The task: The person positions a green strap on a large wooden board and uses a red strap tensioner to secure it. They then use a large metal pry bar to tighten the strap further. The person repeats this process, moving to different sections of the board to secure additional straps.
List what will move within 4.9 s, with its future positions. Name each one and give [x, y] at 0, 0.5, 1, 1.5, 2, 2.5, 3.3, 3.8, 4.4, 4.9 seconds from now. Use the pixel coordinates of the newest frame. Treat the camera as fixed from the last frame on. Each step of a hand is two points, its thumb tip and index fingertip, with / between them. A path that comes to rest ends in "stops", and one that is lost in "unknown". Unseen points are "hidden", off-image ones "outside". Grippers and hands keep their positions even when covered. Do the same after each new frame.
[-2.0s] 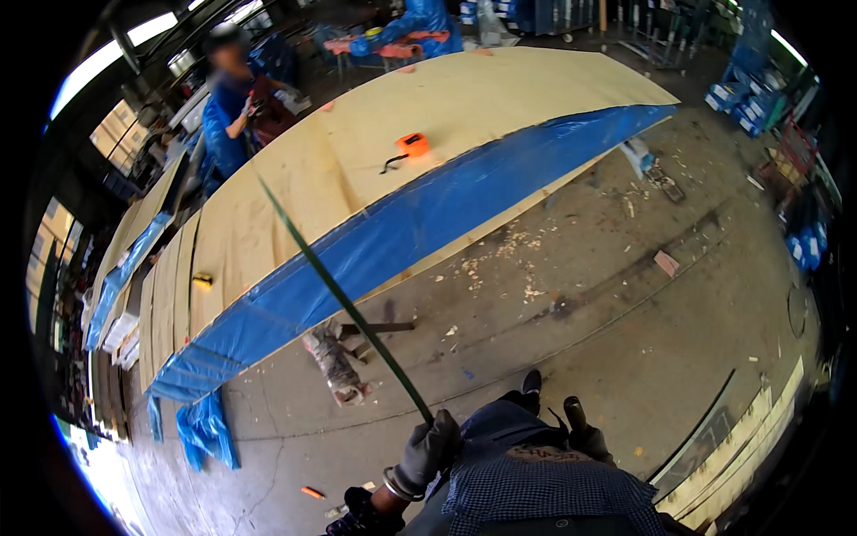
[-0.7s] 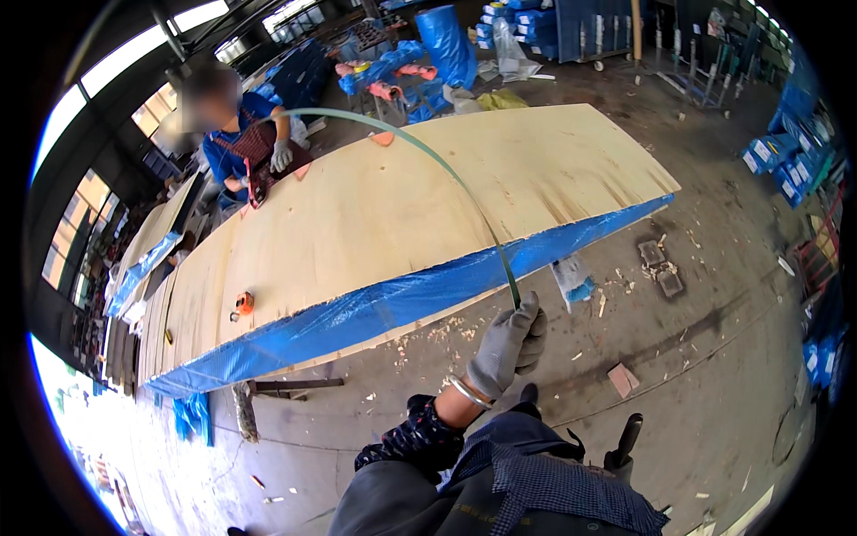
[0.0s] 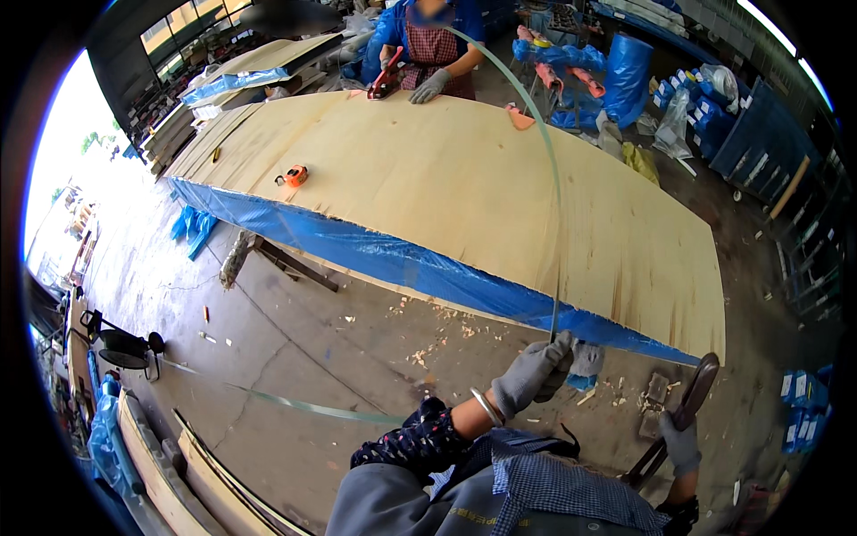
green plastic strap: [558, 255] [514, 279] [470, 300] [463, 269] [496, 265] [414, 284] [445, 263] [401, 290] [418, 306] [501, 285]
long-handled metal strap crimper: [676, 422] [654, 265] [588, 259] [622, 276] [629, 282] stops
left hand: [567, 330]/[558, 368] [531, 339]/[536, 372] [527, 374]/[534, 400] [509, 388]/[513, 398] [478, 422]/[470, 425] [448, 406]/[445, 402] [374, 401]/[368, 408] [318, 417]/[322, 421] [369, 418]/[365, 416] [372, 417]/[370, 416]
right hand: [663, 416]/[667, 421] [666, 273]/[668, 271] [601, 272]/[606, 257] [590, 289]/[588, 261] [525, 291]/[497, 295] [427, 355]/[421, 362] [436, 300]/[417, 303] [369, 324]/[358, 326] [395, 334]/[386, 338] [483, 291]/[471, 290]

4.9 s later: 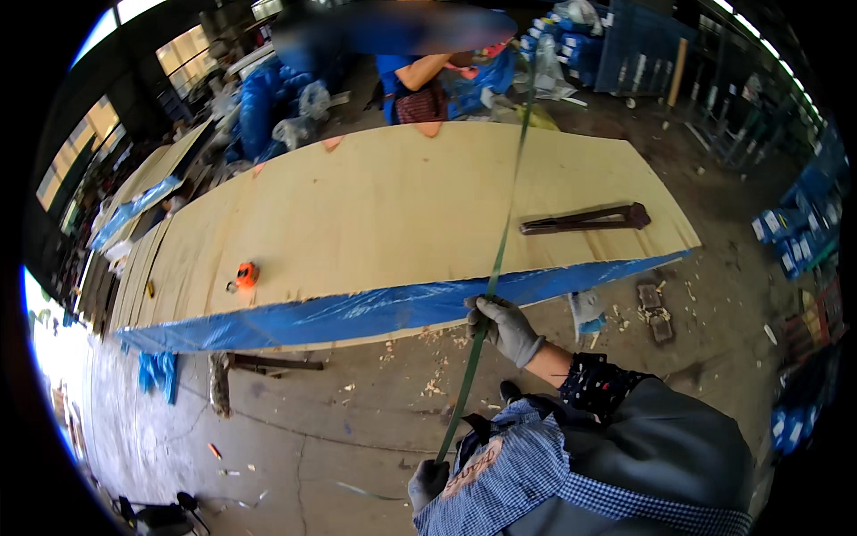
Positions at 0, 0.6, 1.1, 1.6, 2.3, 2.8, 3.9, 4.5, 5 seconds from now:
green plastic strap: [493, 284] [645, 245] [636, 221] [677, 379] [744, 219] [717, 214] [677, 264] [653, 307] [667, 287]
left hand: [445, 466]/[443, 466] [494, 455]/[502, 459] [580, 428]/[577, 445] [683, 431]/[684, 444] [763, 300]/[758, 297] [739, 311]/[735, 310] [694, 353]/[687, 353] [683, 366]/[676, 367] [687, 355]/[678, 357]
right hand: [485, 298]/[474, 302] [653, 265]/[647, 267] [648, 237]/[643, 241] [664, 293]/[668, 305] [743, 232]/[747, 241] [713, 233]/[714, 238] [668, 290]/[668, 293] [652, 322]/[651, 328] [658, 303]/[657, 307]

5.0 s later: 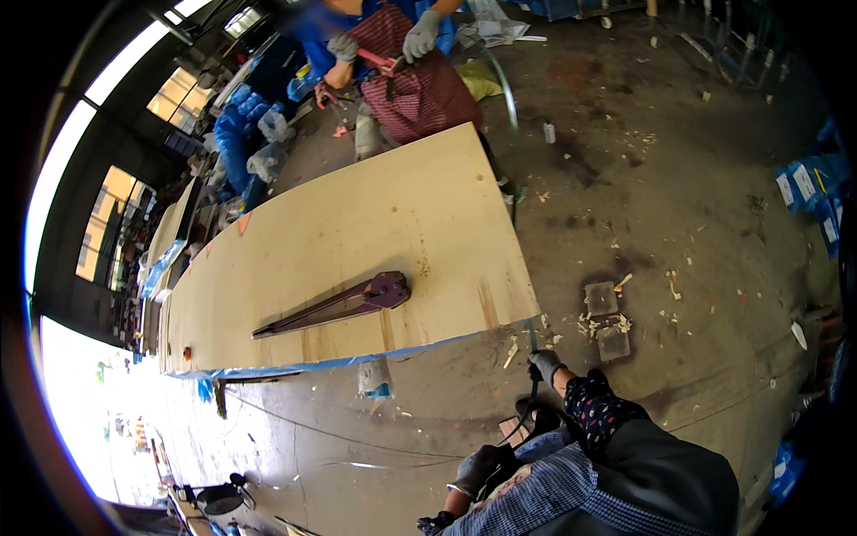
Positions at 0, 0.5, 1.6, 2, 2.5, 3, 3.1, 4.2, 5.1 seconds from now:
green plastic strap: [533, 338] [540, 373] [472, 385] [461, 366] [437, 376] [434, 351] [435, 340] [352, 247] [345, 358]
left hand: [499, 456]/[495, 451] [490, 464]/[488, 458] [473, 406]/[475, 402] [472, 379]/[476, 376] [429, 398]/[446, 393] [418, 370]/[437, 367] [417, 356]/[437, 355] [190, 429]/[188, 424] [238, 469]/[243, 479]
right hand: [529, 354]/[526, 359] [528, 341]/[528, 347] [481, 411]/[482, 415] [477, 437]/[482, 437] [471, 409]/[470, 399] [450, 340]/[452, 332] [451, 334]/[456, 330] [446, 263]/[450, 273] [473, 230]/[474, 237]

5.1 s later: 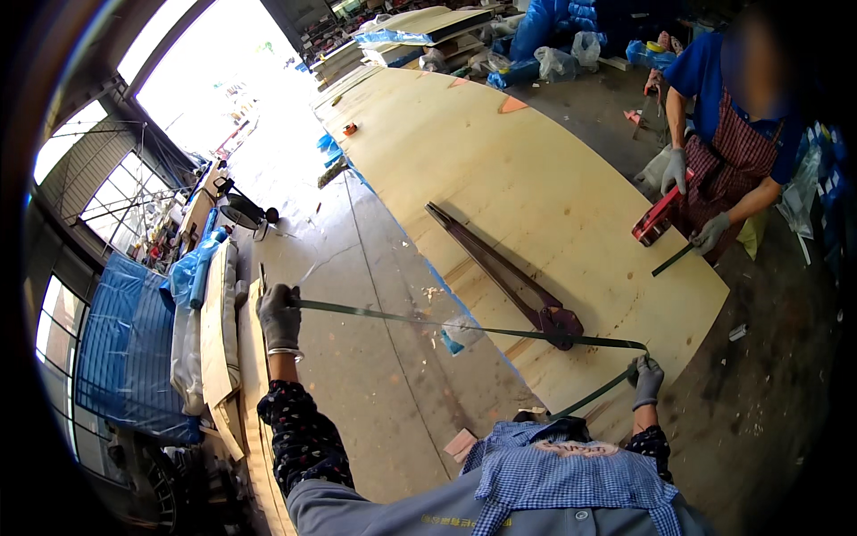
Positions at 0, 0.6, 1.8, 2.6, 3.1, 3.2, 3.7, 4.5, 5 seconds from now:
green plastic strap: [482, 330] [533, 263] [689, 348] [668, 233] [701, 276] [701, 278] [677, 318] [682, 356] [687, 373]
left hand: [295, 288]/[290, 298] [321, 348]/[324, 373] [642, 334]/[636, 328] [514, 289]/[511, 286] [602, 295]/[599, 288] [604, 297]/[600, 292] [600, 342]/[605, 331] [593, 380]/[587, 379] [598, 386]/[587, 380]
right hand: [642, 354]/[636, 358] [633, 352]/[628, 356] [635, 355]/[630, 357] [629, 350]/[624, 357] [641, 333]/[638, 340] [644, 328]/[641, 333] [655, 317]/[655, 315] [653, 315]/[650, 315] [652, 315]/[648, 315]

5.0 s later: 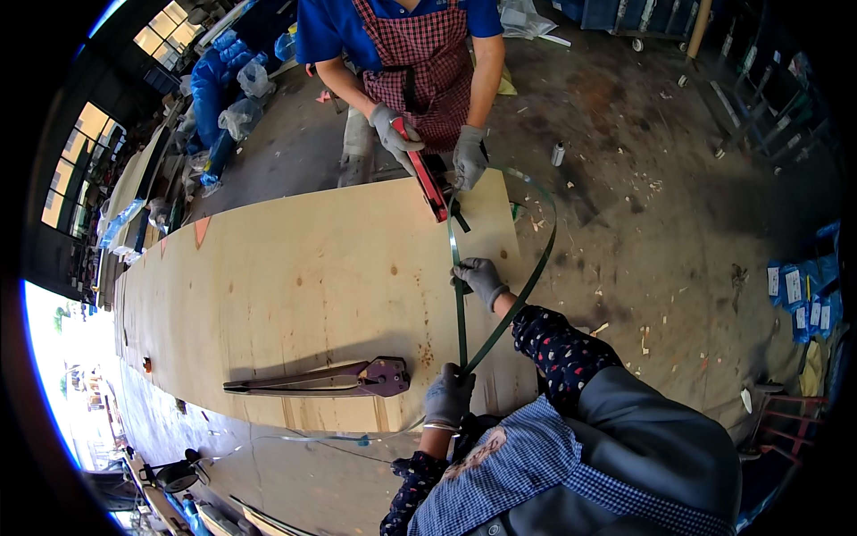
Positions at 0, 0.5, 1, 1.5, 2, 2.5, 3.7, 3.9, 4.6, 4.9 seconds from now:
green plastic strap: [536, 275] [536, 270] [521, 275] [503, 281] [502, 275] [504, 253] [483, 252] stops
left hand: [471, 374]/[459, 378] [471, 371]/[466, 375] [471, 365]/[467, 371] [472, 361]/[469, 368] [470, 357]/[469, 362] [469, 357]/[467, 362] [468, 351]/[465, 359] [469, 351]/[465, 356] [469, 349]/[464, 355] [468, 355]/[454, 355]
right hand: [454, 267]/[452, 271] [453, 268]/[452, 271] [459, 296]/[460, 275] [490, 354]/[481, 338] [494, 298]/[487, 291] [494, 276]/[489, 274] [464, 301]/[471, 300] stops

